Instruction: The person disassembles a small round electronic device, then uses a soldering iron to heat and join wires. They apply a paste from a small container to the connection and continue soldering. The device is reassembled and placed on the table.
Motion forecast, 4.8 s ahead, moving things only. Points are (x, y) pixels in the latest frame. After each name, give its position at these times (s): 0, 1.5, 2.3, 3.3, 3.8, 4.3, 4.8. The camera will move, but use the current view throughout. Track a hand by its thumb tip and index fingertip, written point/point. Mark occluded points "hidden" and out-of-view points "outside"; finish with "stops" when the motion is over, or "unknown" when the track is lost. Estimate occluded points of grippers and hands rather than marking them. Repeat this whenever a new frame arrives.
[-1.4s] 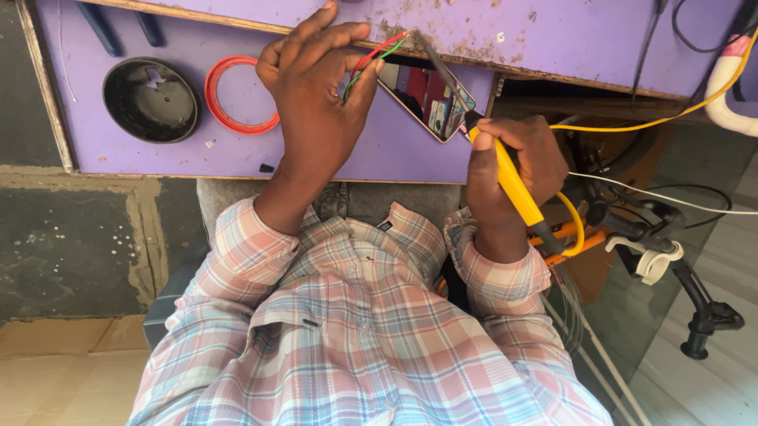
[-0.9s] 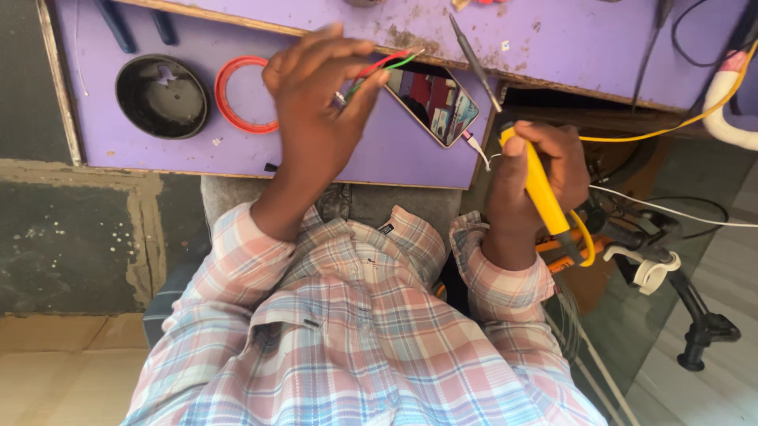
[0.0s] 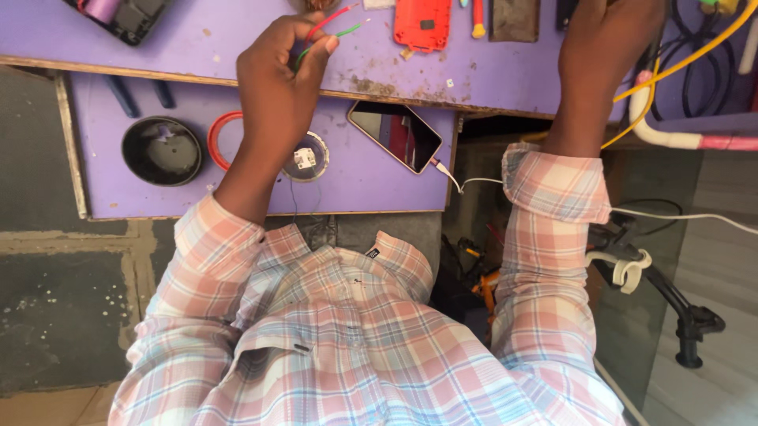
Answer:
red and green twisted wires: (313, 38) (210, 7) (288, 109) (303, 128) (306, 138) (307, 142) (313, 145)
small white paste container: hidden hidden (307, 137) (327, 147) (334, 151) stops
small white and orange container lid: hidden hidden (377, 129) (432, 80) stops
left hand: (333, 38)/(318, 35) (258, 19)/outside (274, 127)/(312, 127) (304, 146)/(326, 130) (320, 155)/(331, 131) (322, 157)/(331, 133) (315, 155)/(335, 137)
right hand: outside outside (374, 129)/(387, 108) (340, 164)/(345, 150) (350, 150)/(354, 146) (346, 158)/(355, 152) (356, 160)/(360, 161)

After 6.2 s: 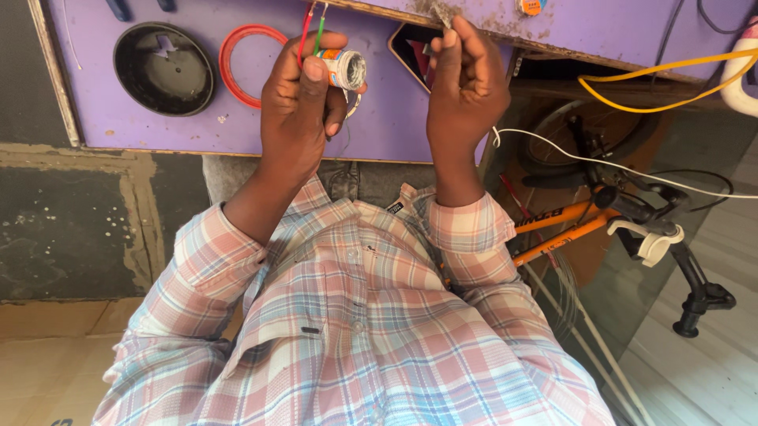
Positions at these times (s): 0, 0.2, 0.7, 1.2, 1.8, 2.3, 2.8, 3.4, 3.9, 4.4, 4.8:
red and green twisted wires: hidden (311, 40) (312, 40) (311, 30) (323, 41) (323, 51) (329, 57) (330, 78) (290, 40) (283, 17) (361, 65)
small white paste container: hidden (343, 68) (345, 66) (341, 59) (351, 68) (355, 68) (362, 73) (361, 82) outside hidden hidden
small white and orange container lid: (532, 6) (532, 6) (532, 6) (532, 6) (532, 6) outside (376, 79) (376, 87) outside hidden hidden
right hand: (449, 41)/(457, 21) (443, 40)/(453, 21) (440, 48)/(447, 41) (443, 41)/(449, 28) (407, 77)/(409, 72) (508, 9)/outside (378, 104)/(388, 49) (373, 106)/(389, 58) (382, 15)/outside outside outside

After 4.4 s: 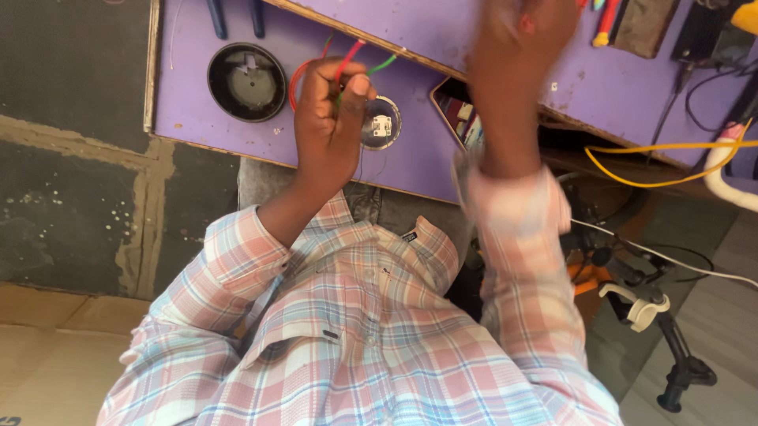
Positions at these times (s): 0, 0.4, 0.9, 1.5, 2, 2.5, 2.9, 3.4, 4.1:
yellow soldering iron: (747, 17) (681, 75) (620, 128) (562, 179) (514, 163) (509, 163) (509, 165) stops
red and green twisted wires: (355, 64) (408, 110) (426, 99) (414, 97) (417, 91) (415, 87) (418, 86) stops
left hand: (361, 82)/(363, 72) (414, 110)/(406, 113) (427, 100)/(419, 87) (416, 91)/(405, 89) (418, 89)/(404, 86) (417, 85)/(404, 84) (421, 87)/(407, 85) (423, 86)/(410, 86) (425, 88)/(414, 81)
right hand: outside (652, 73)/(725, 74) unknown

